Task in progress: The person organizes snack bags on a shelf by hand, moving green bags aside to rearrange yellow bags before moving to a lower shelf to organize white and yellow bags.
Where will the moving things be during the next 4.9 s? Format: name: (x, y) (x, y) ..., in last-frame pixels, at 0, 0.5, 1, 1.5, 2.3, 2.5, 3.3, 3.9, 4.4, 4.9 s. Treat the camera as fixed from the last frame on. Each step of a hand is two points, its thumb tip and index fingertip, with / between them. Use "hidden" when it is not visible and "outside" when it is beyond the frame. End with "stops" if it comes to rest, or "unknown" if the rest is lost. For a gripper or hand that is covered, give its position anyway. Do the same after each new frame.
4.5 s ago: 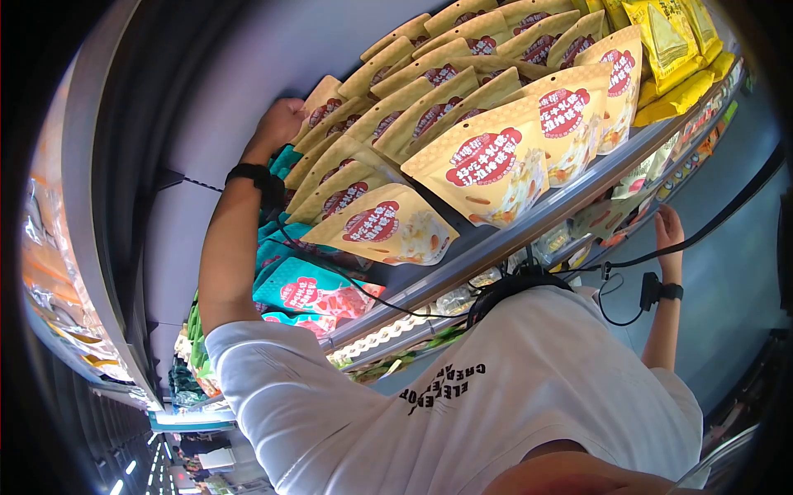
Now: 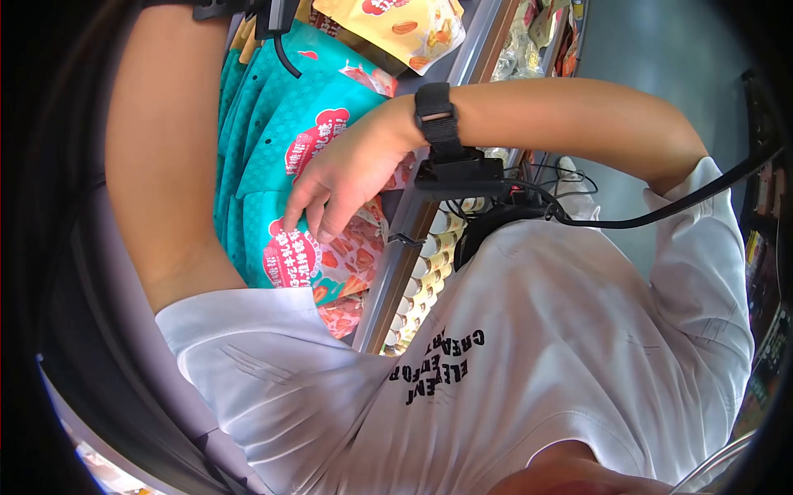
teal strawberry snack bag: (316, 130) (316, 130) (316, 130) (316, 130) (316, 130) (316, 130) (347, 115) (343, 113) (347, 109) (349, 109)
teal strawberry snack bag: (304, 251) (304, 251) (304, 251) (304, 251) (304, 251) (304, 251) (318, 241) (322, 238) (323, 231) (328, 230)

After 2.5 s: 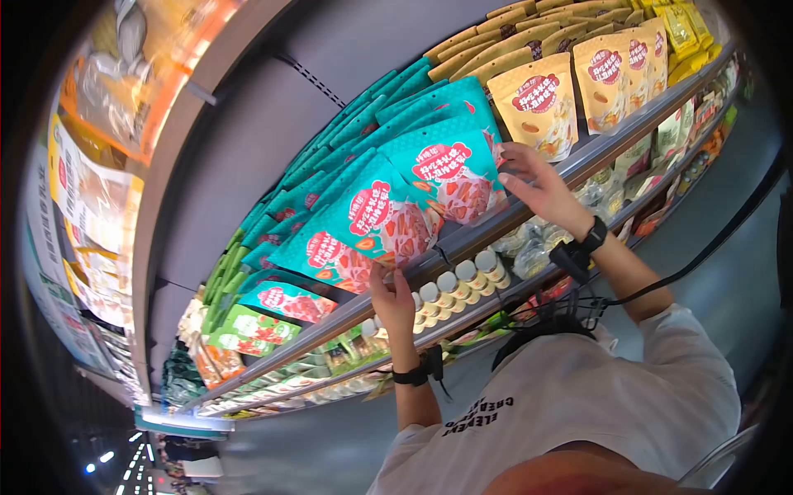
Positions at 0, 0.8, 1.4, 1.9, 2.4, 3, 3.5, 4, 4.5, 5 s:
teal strawberry snack bag: (382, 214) (393, 218) (395, 219) (398, 216) (400, 219) (393, 219) stops
left hand: (398, 272)/(384, 260) (384, 260)/(374, 251) (383, 260)/(371, 253) (381, 251)/(373, 245) (381, 253)/(382, 255) (375, 257)/(376, 257) (362, 268)/(349, 260) (327, 281)/(326, 279) (316, 292)/(321, 291) (319, 308)/(311, 304)
right hand: (505, 179)/(505, 149) (473, 158)/(469, 146) (474, 141)/(465, 146) (485, 143)/(481, 155) (487, 142)/(482, 153) (490, 145)/(483, 147) (500, 151)/(495, 141) (499, 152)/(495, 142) (499, 151)/(496, 145) (501, 150)/(498, 151)

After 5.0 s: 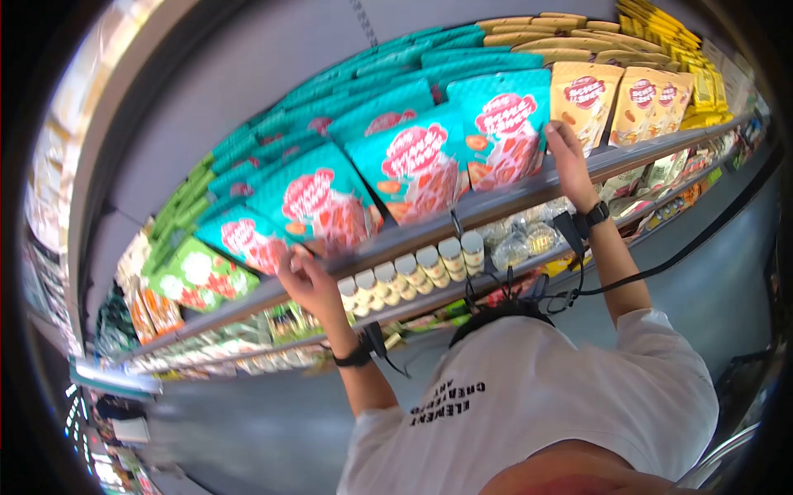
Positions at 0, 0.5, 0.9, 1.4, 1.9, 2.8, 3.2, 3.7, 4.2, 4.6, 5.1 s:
teal strawberry snack bag: hidden (486, 73) (486, 73) (486, 73) (485, 72) (493, 68) (495, 70) (486, 71) (496, 65) (500, 63) (524, 76)
left hand: (301, 254)/(290, 249) (333, 215)/(318, 197) (433, 127)/(424, 104) (417, 122)/(411, 114) (456, 58)/(446, 51) (488, 43)/(480, 41) (494, 50)/(487, 48) (493, 62)/(488, 57) (496, 44)/(487, 43) (493, 36)/(483, 37) (515, 63)/(505, 66)
right hand: (549, 127)/(542, 128) (544, 132)/(537, 135) (541, 129)/(540, 139) (537, 135)/(536, 139) (545, 134)/(530, 129) (550, 138)/(545, 123) (545, 138)/(539, 124) (544, 141)/(537, 126) stops

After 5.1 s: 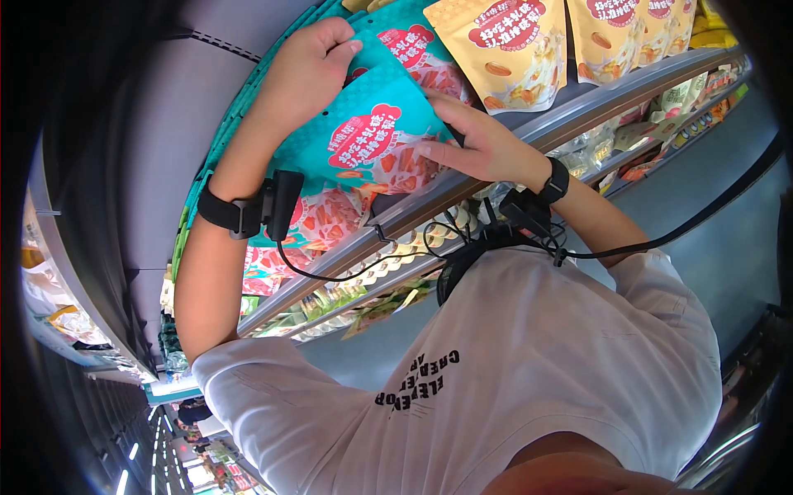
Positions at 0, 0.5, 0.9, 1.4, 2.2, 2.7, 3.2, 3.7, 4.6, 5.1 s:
teal strawberry snack bag: (349, 77) (330, 78) stops
teal strawberry snack bag: hidden hidden (322, 50) (321, 54) (329, 49) (312, 66) (311, 72) (298, 81) hidden hidden
teal strawberry snack bag: hidden hidden hidden hidden hidden hidden hidden (289, 35) (314, 27) (324, 18)
left hand: (356, 45)/(346, 56) (329, 23)/(335, 26) (336, 24)/(337, 26) (347, 27)/(350, 22) (277, 46)/(275, 52) (268, 67)/(259, 75) (313, 69)/(291, 72) (281, 37)/(287, 34) (302, 43)/(317, 37) (304, 32)/(304, 37)
right hand: (426, 151)/(408, 115) (428, 147)/(412, 122) (438, 124)/(427, 102) (406, 121)/(395, 104) (382, 115)/(372, 103) (385, 118)/(368, 106) unknown

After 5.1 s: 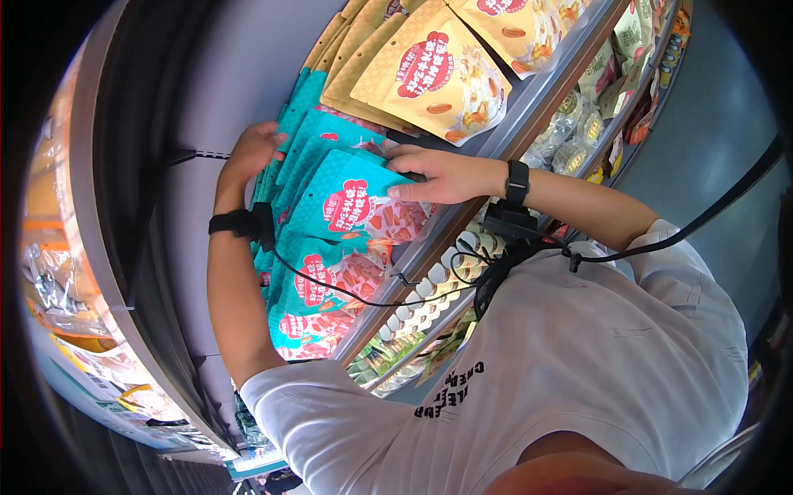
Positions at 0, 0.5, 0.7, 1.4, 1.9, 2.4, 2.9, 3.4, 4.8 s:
teal strawberry snack bag: (292, 118) (284, 140) (287, 139) (287, 136) (284, 136) (264, 150) hidden hidden hidden
left hand: (283, 133)/(285, 137) (258, 159)/(265, 163) (266, 157)/(272, 160) (281, 157)/(286, 160) (272, 148)/(276, 145) (242, 267)/(237, 246) (413, 378)/(418, 371) (525, 400)/(525, 394) (393, 49)/(361, 25)
right hand: (397, 197)/(384, 182) (394, 200)/(381, 189) (395, 201)/(382, 190) (395, 199)/(386, 190) (394, 190)/(388, 180) (392, 179)/(381, 160) (412, 161)/(387, 141) (578, 167)/(556, 141) outside

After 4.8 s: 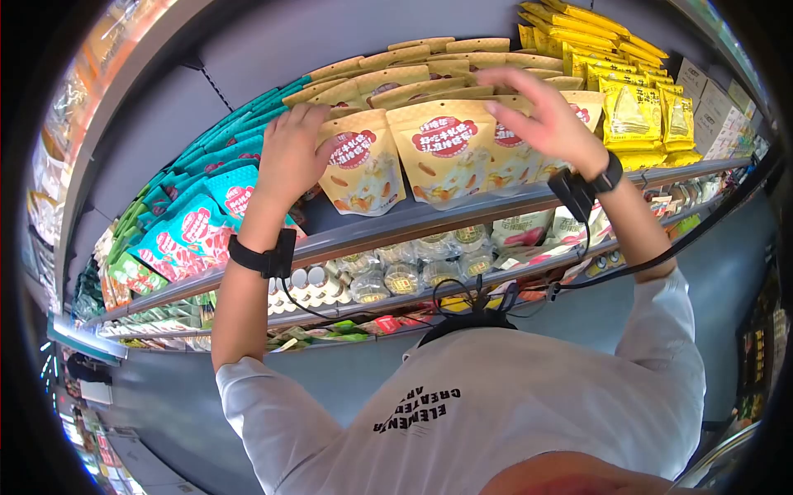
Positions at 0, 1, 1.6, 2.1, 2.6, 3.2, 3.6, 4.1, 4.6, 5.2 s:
yellow almond snack bag: (359, 162) (331, 175) stops
yellow almond snack bag: (446, 150) (424, 155) stops
yellow almond snack bag: (341, 114) (341, 114) (346, 123) (348, 122) (333, 125) (335, 123) (334, 124) (333, 121) (321, 126) (321, 126)
yellow almond snack bag: (440, 97) (440, 97) (399, 100) (403, 102) (387, 102) (396, 105) (386, 113) (391, 107) (390, 107) (407, 104)
left hand: (330, 136)/(327, 106) (307, 145)/(304, 140) (324, 115)/(318, 113) (333, 111)/(320, 111) (307, 120)/(298, 121) (315, 129)/(311, 127) (313, 128)/(308, 129) (313, 121)/(302, 124) (314, 89)/(305, 92) (322, 96)/(311, 90)
right hand: (497, 103)/(486, 79) (425, 114)/(431, 110) (432, 91)/(443, 87) (429, 111)/(438, 104) (406, 101)/(412, 96) (404, 94)/(409, 100) (393, 98)/(398, 102) (398, 100)/(417, 107) (401, 97)/(418, 102) (423, 83)/(423, 77)

